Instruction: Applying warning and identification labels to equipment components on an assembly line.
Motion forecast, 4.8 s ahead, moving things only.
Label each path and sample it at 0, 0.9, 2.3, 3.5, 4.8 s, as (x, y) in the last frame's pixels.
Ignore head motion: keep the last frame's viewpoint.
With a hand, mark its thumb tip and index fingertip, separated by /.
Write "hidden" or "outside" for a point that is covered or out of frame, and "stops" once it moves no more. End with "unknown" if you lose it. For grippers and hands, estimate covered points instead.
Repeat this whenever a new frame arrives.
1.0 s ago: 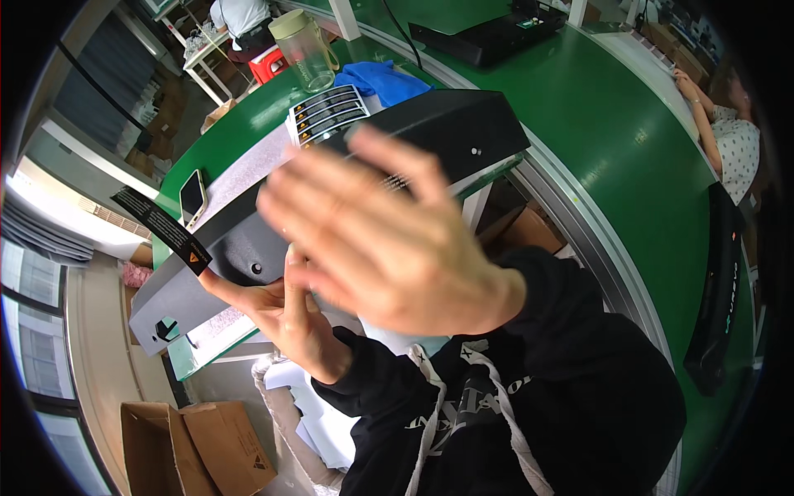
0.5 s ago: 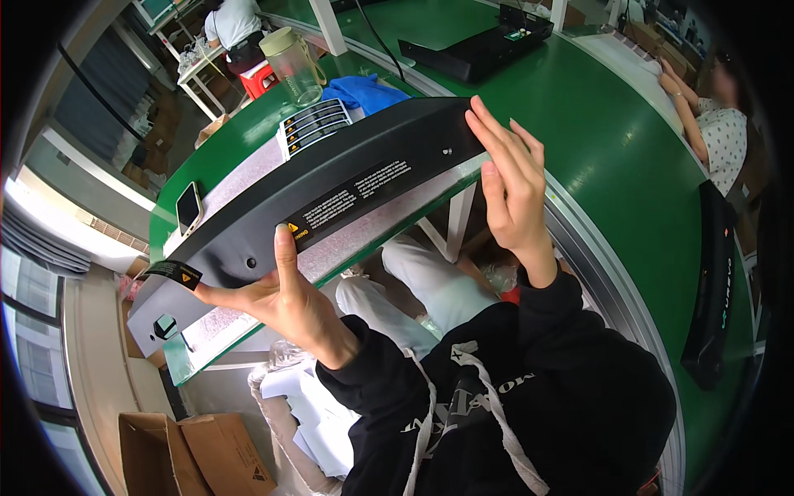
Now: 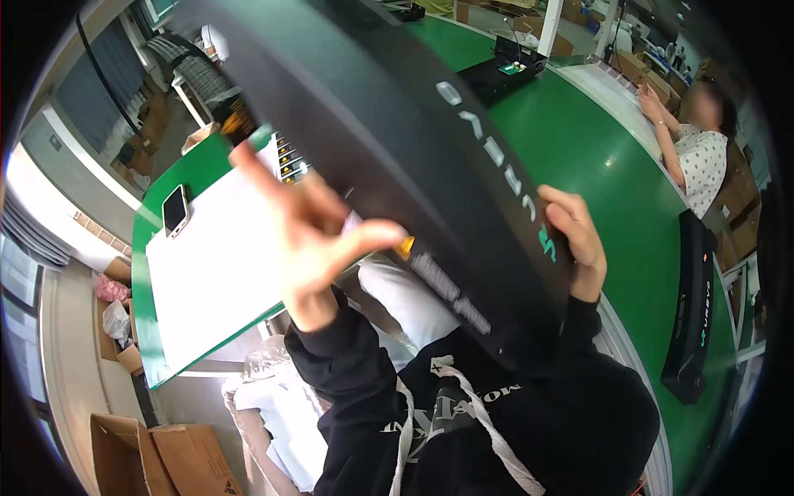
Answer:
black plastic UREVO cover: (397, 174) (583, 161) (619, 105) stops
black plastic UREVO cover: (499, 74) (499, 74) (505, 53) (266, 225) (279, 226)
black warning label sticker: (211, 89) (348, 166) hidden (323, 145) (336, 219)
left hand: (375, 208)/(233, 152) (345, 232)/(332, 192) (294, 273)/(228, 269) (267, 260)/(277, 243) (277, 265)/(287, 257)
right hand: (547, 207)/(542, 218) (588, 146)/(599, 148) (544, 63)/(570, 41) (358, 151)/(357, 133) (369, 195)/(338, 143)

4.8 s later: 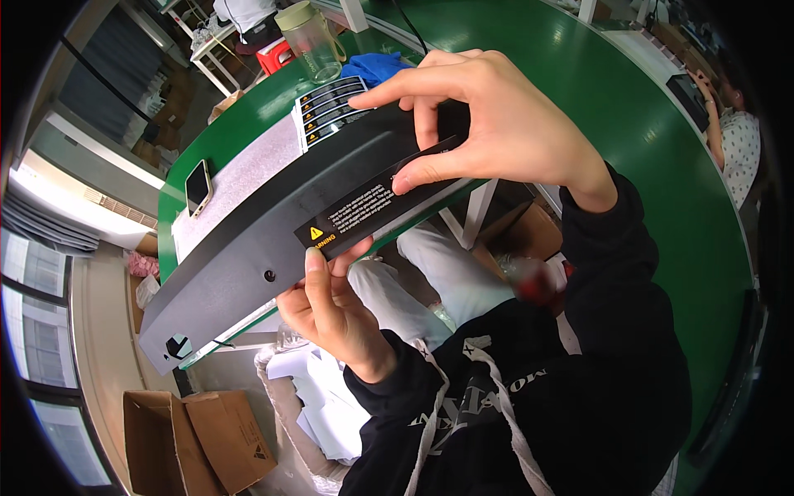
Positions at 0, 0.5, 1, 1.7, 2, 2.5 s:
black plastic UREVO cover: (304, 211) (308, 208) (339, 178) (430, 151) (554, 109) (619, 110)
black warning label sticker: (370, 202) (370, 206) (388, 183) (464, 246) (514, 125) hidden
left hand: (303, 256)/(315, 243) (299, 263)/(307, 239) (306, 263)/(303, 243) (359, 200)/(343, 108) (457, 90)/(441, 62) (316, 169)/(305, 177)
right hand: (408, 172)/(368, 111) (400, 183)/(366, 111) (357, 272)/(327, 220) (579, 190)/(547, 184) (637, 164)/(629, 203) (639, 107)/(653, 139)

